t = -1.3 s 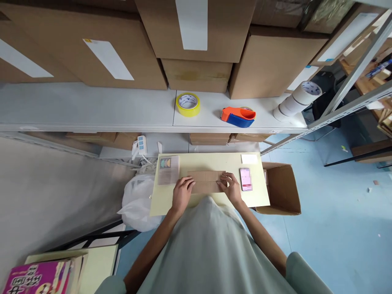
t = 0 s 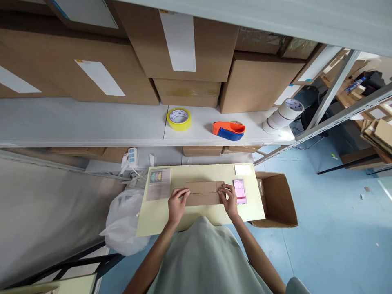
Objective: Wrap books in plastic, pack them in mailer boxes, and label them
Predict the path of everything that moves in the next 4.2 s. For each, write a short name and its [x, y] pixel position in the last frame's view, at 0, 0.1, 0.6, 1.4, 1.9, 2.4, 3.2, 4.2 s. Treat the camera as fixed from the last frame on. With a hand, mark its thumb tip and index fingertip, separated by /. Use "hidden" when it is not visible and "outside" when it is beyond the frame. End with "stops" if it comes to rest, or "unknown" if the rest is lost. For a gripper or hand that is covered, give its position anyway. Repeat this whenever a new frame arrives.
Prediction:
orange and blue tape dispenser: [229, 131] [229, 131] [229, 131] [221, 139] [208, 178] [192, 197] [201, 205] [198, 197]
left hand: [188, 191]/[190, 191] [187, 191]/[189, 191] [188, 182]/[190, 182] [180, 167]/[185, 161] [165, 193]/[166, 185] [163, 201]/[166, 200] [172, 199]/[179, 188] [188, 191]/[188, 186]
right hand: [221, 191]/[218, 190] [221, 191]/[218, 190] [224, 177]/[222, 173] [219, 147]/[224, 140] [206, 187]/[209, 180] [200, 202]/[203, 194] [197, 211]/[216, 210] [191, 200]/[211, 201]

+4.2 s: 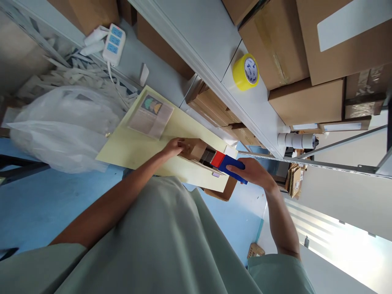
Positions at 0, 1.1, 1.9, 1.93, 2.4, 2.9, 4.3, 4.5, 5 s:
small cardboard mailer box: [201, 154] [200, 159] [204, 161] [204, 161] [204, 160] [203, 159] [206, 164] [209, 166] [213, 165]
orange and blue tape dispenser: [228, 165] [222, 171] [215, 174] [216, 174] [218, 173] [208, 174] [222, 169] stops
left hand: [192, 147]/[188, 141] [200, 169]/[207, 150] [193, 167]/[200, 161] [193, 167]/[200, 161] [193, 166]/[201, 161] [197, 167]/[201, 158] [197, 167]/[197, 157] [199, 168]/[202, 156] [208, 163]/[207, 149]
right hand: [225, 166]/[239, 174] [220, 173]/[234, 179] [213, 177]/[228, 181] [214, 177]/[228, 181] [217, 177]/[228, 180] [206, 178]/[217, 177] [221, 171]/[227, 172] [220, 170]/[224, 169] [224, 171]/[222, 165]

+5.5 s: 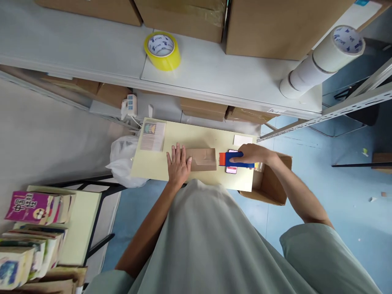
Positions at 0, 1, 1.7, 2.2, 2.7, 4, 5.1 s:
small cardboard mailer box: [197, 159] [199, 160] [191, 162] [191, 162] [191, 159] [189, 148] [188, 151]
orange and blue tape dispenser: [233, 159] hidden [227, 73] [217, 74] stops

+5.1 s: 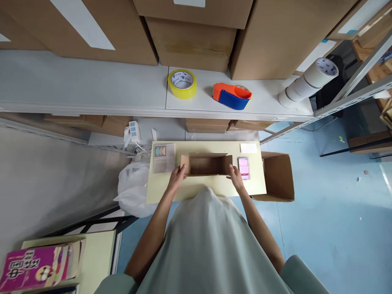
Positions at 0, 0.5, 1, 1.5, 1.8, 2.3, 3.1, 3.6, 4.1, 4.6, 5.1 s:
plastic-wrapped book: [164, 158] [164, 158] [162, 157] [162, 157] [166, 153] [191, 162] [238, 176] [227, 161] [221, 167] [213, 172] [202, 169]
left hand: [186, 164]/[186, 166] [186, 163]/[185, 166] [164, 163]/[156, 162] [168, 160]/[156, 160] [169, 161]/[162, 158] [169, 173]/[167, 172] [202, 186]/[206, 183] [199, 165]/[202, 161] [203, 166]/[206, 166] [199, 174]/[202, 169] [195, 175]/[180, 160]
right hand: [230, 165]/[228, 169] [230, 163]/[231, 171] [232, 167]/[235, 165] [230, 180]/[233, 178] [226, 172]/[228, 170] [206, 168]/[206, 154] [229, 173]/[225, 169] [230, 167]/[232, 164] [233, 168]/[232, 165] [233, 170]/[232, 167] [224, 169]/[224, 167]

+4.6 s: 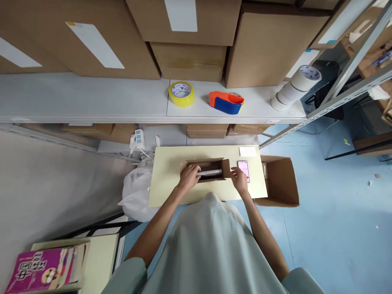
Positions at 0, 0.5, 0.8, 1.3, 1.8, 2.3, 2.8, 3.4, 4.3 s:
left hand: [199, 176]/[201, 172] [194, 177]/[180, 163] [201, 181]/[187, 163] [193, 171]/[188, 159] [193, 170]/[191, 166] [192, 171]/[192, 172] [200, 171]/[192, 169] [192, 170]/[189, 170] [195, 172]/[193, 173]
right hand: [231, 172]/[230, 170] [223, 171]/[222, 169] [212, 177]/[216, 171] [221, 170]/[228, 163] [219, 171]/[219, 164] [221, 168]/[221, 168] [211, 170]/[219, 166] [222, 169]/[221, 168] unknown

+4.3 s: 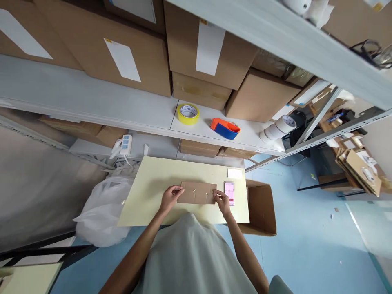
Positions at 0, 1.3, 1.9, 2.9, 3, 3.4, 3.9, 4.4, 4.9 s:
small cardboard mailer box: [197, 194] [186, 190] stops
orange and blue tape dispenser: [225, 128] [203, 166] [184, 186] [200, 179] [201, 178] [202, 181] [202, 194] [195, 200] [202, 193]
left hand: [185, 188]/[182, 189] [157, 176]/[163, 170] [159, 194]/[156, 187] [184, 183]/[184, 177] [185, 183]/[186, 177] [186, 185]/[189, 178] [180, 191]/[183, 190] [176, 193]/[179, 198] [167, 191]/[171, 195]

